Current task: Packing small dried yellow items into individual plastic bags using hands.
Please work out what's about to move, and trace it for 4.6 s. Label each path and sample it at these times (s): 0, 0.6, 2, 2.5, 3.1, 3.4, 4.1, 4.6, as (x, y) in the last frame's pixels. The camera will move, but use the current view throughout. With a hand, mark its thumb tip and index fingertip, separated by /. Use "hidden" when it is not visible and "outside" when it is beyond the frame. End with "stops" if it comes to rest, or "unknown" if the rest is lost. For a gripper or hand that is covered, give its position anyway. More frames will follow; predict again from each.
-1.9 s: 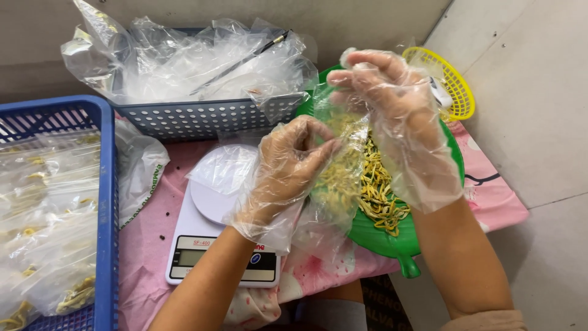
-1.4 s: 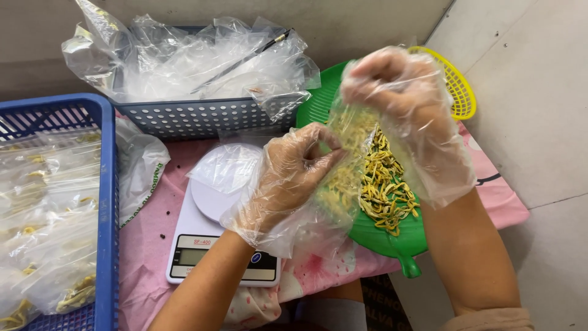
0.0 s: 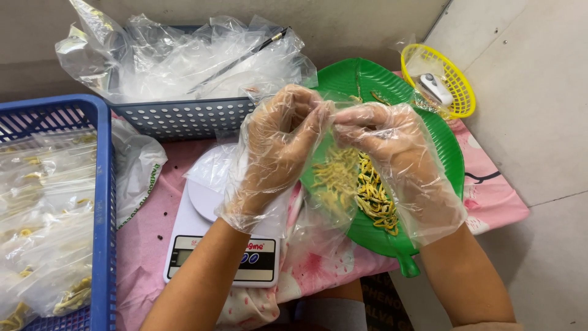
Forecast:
clear plastic bag with dried yellow strips: (329, 177) (332, 162) (349, 196) (366, 147) (373, 146) (364, 144) (352, 155) (355, 168)
left hand: (327, 109)/(324, 116) (339, 122)/(339, 133) (326, 125)/(322, 138) (321, 220)/(301, 222) (329, 230)/(315, 226) (324, 96)/(319, 82) (356, 128)/(353, 135) (360, 134)/(351, 138)
right hand: (335, 132)/(330, 122) (351, 106)/(337, 93) (371, 295)/(343, 272) (475, 126)/(420, 88) (462, 103)/(446, 96) (442, 107)/(408, 68) (390, 114)/(353, 87) (415, 105)/(366, 98)

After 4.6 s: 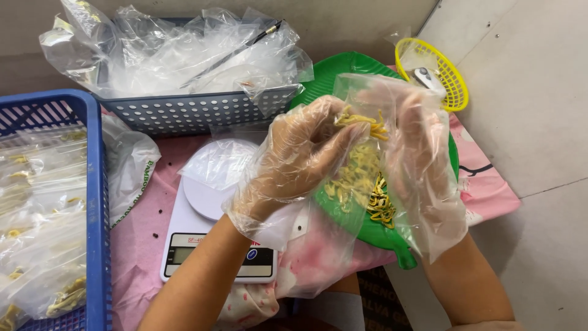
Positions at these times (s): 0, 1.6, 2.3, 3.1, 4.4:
clear plastic bag with dried yellow strips: (353, 164) (344, 175) (350, 168) (348, 164) (343, 182)
left hand: (358, 130)/(348, 134) (325, 94)/(325, 120) (360, 126)/(352, 110) (346, 138)/(346, 117) (328, 99)/(325, 111)
right hand: (414, 99)/(363, 92) (368, 141)/(371, 148) (381, 110)/(381, 115) (382, 102)/(374, 108) (361, 110)/(367, 132)

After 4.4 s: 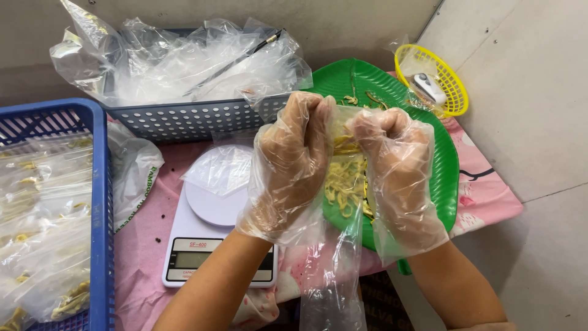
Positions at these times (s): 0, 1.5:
right hand: (359, 119)/(366, 139) (341, 119)/(334, 127)

